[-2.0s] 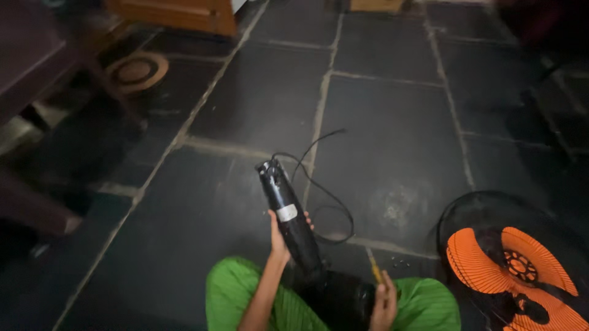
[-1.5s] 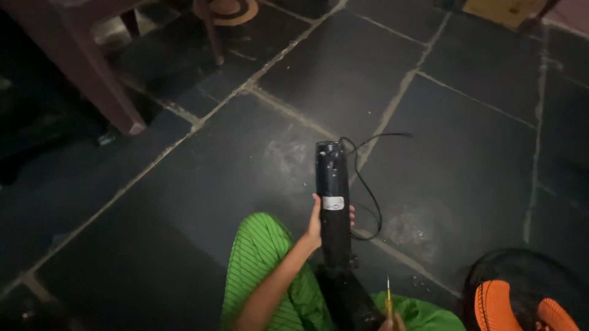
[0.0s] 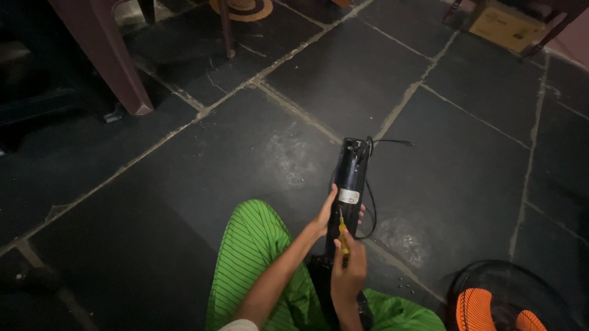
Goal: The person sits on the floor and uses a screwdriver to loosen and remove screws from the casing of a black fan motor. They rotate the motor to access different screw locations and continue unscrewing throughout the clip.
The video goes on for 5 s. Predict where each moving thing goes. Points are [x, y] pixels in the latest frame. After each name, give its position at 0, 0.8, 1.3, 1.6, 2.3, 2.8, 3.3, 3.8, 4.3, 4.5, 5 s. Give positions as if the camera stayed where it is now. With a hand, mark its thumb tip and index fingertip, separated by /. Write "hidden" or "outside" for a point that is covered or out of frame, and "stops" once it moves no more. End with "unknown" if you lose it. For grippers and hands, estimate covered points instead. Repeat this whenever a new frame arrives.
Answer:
yellow screwdriver: [343, 233] [336, 222] [339, 220] [339, 219] [342, 218] [342, 217] [346, 217] [353, 220] [348, 224] [347, 228] [355, 224]
right hand: [337, 243]/[345, 231] [330, 235]/[337, 224] [333, 226]/[341, 220] [336, 226]/[340, 217] [337, 224]/[340, 213] [350, 227]/[341, 220] [357, 228]/[346, 217] [344, 217]/[355, 218] [344, 234]/[353, 226] [339, 238]/[351, 230] [352, 233]/[360, 226]

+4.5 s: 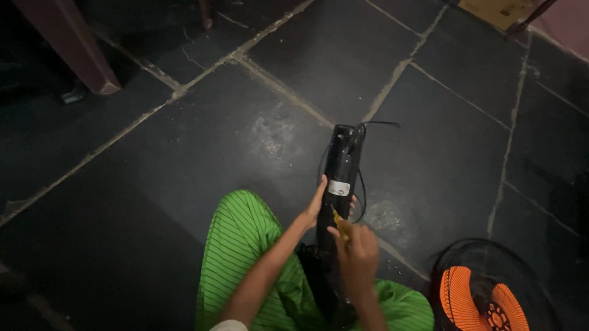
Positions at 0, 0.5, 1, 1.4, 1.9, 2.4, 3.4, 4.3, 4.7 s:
yellow screwdriver: [340, 222] [347, 217] [352, 214] [340, 214] stops
right hand: [331, 231]/[343, 223] [344, 226]/[353, 219] [355, 228]/[359, 220] [338, 227]/[345, 217] [333, 223]/[340, 212] [334, 221]/[341, 212] [328, 216]/[345, 206] [329, 218]/[348, 199] [338, 216]/[347, 210]

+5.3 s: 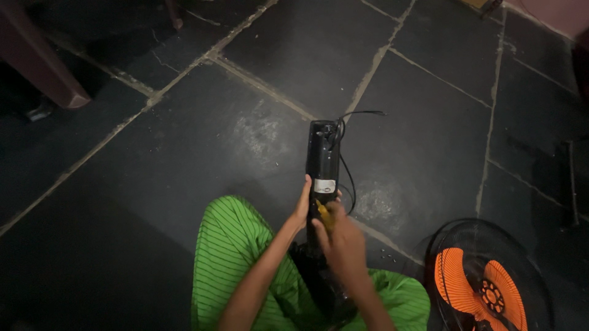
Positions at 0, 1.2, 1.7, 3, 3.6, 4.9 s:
black fan motor and stand casing: [320, 213] [319, 216] [319, 216] [325, 211] [328, 223] [312, 215]
yellow screwdriver: [323, 211] [324, 210] [324, 209] [352, 241] [356, 253] [362, 202]
left hand: [304, 175]/[336, 190] [304, 176]/[337, 194] [304, 178]/[336, 193] [300, 190]/[335, 194] [291, 191]/[329, 168] [282, 163]/[332, 162]
right hand: [316, 221]/[332, 206] [333, 226]/[328, 211] [332, 224]/[329, 209] [369, 254]/[365, 245] [366, 266]/[372, 262] [368, 220]/[375, 204]

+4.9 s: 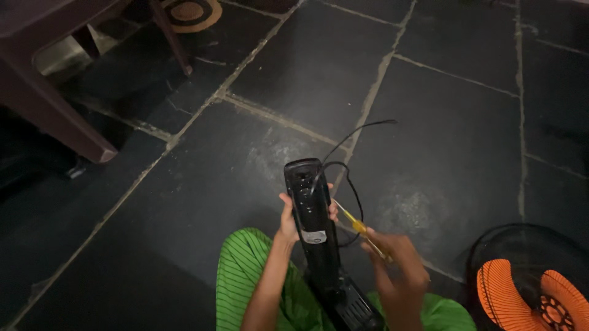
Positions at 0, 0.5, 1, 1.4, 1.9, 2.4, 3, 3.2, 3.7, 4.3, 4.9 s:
yellow screwdriver: [360, 228] [341, 211] [392, 235] [359, 242] [349, 211] [345, 198] [343, 194] [342, 195] [338, 198] [342, 206] [335, 199]
left hand: [278, 193]/[331, 184] [278, 196]/[331, 187] [280, 207]/[326, 190] [278, 191]/[326, 182] [282, 192]/[334, 185] [285, 192]/[334, 186] [291, 193]/[334, 187] [292, 192]/[330, 185] [289, 193]/[327, 184] [285, 193]/[338, 189] [284, 198]/[335, 199]
right hand: [369, 247]/[373, 229] [357, 231]/[353, 216] [405, 252]/[409, 242] [372, 264]/[373, 242] [362, 234]/[364, 214] [359, 224]/[351, 204] [355, 223]/[346, 200] [355, 228]/[347, 200] [345, 228]/[341, 204] [355, 221]/[347, 212] [349, 218]/[338, 202]

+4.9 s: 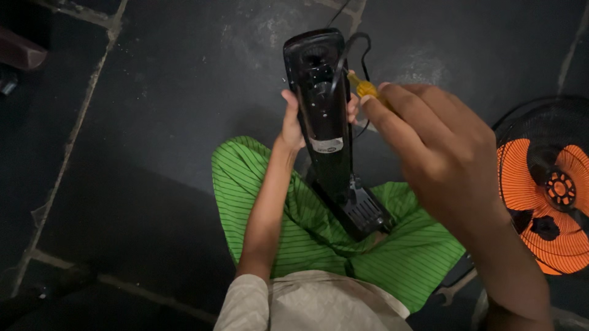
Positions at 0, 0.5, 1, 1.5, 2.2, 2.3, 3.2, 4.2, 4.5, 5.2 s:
black fan motor and stand casing: [328, 147] [326, 148] [328, 149] [331, 148] [330, 152] [332, 151] [331, 155] [336, 158] stops
yellow screwdriver: [366, 90] [370, 87] [372, 89] [367, 90] [374, 99] [375, 98] [378, 131] [389, 136] [391, 131] [400, 113]
left hand: [279, 92]/[350, 85] [278, 90]/[345, 84] [278, 93]/[344, 78] [284, 92]/[348, 78] [282, 101]/[346, 83] [283, 101]/[347, 84] [283, 107]/[349, 93] [288, 113]/[349, 95] [289, 113]/[352, 97] [289, 111]/[351, 106]
right hand: [390, 119]/[374, 96] [390, 111]/[378, 94] [390, 117]/[379, 99] [386, 110]/[381, 93] [385, 121]/[395, 101] [393, 121]/[388, 98] [370, 173]/[396, 141] [376, 169]/[408, 137] [376, 165]/[410, 135] [396, 134]/[422, 112]

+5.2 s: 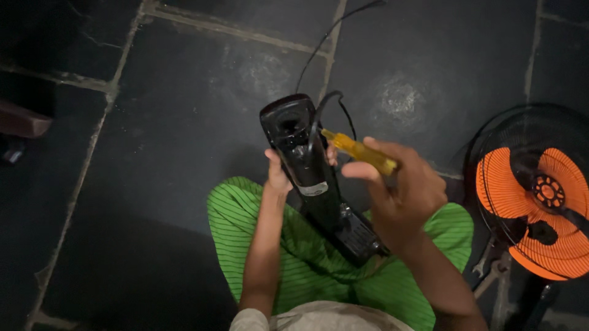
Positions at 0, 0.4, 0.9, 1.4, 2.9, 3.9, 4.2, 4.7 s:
yellow screwdriver: [354, 150] [349, 152] [330, 146] [341, 155] [332, 161] [325, 168] stops
left hand: [264, 152]/[323, 140] [268, 148]/[311, 133] [263, 146]/[313, 125] [264, 152]/[317, 129] [260, 154]/[324, 135] [261, 156]/[327, 138] stops
right hand: [352, 168]/[374, 146] [332, 161]/[363, 144] [323, 175]/[332, 150] [353, 186]/[341, 164] [346, 187]/[349, 178] [345, 211]/[337, 188] [344, 210]/[335, 187] [323, 220]/[331, 184]

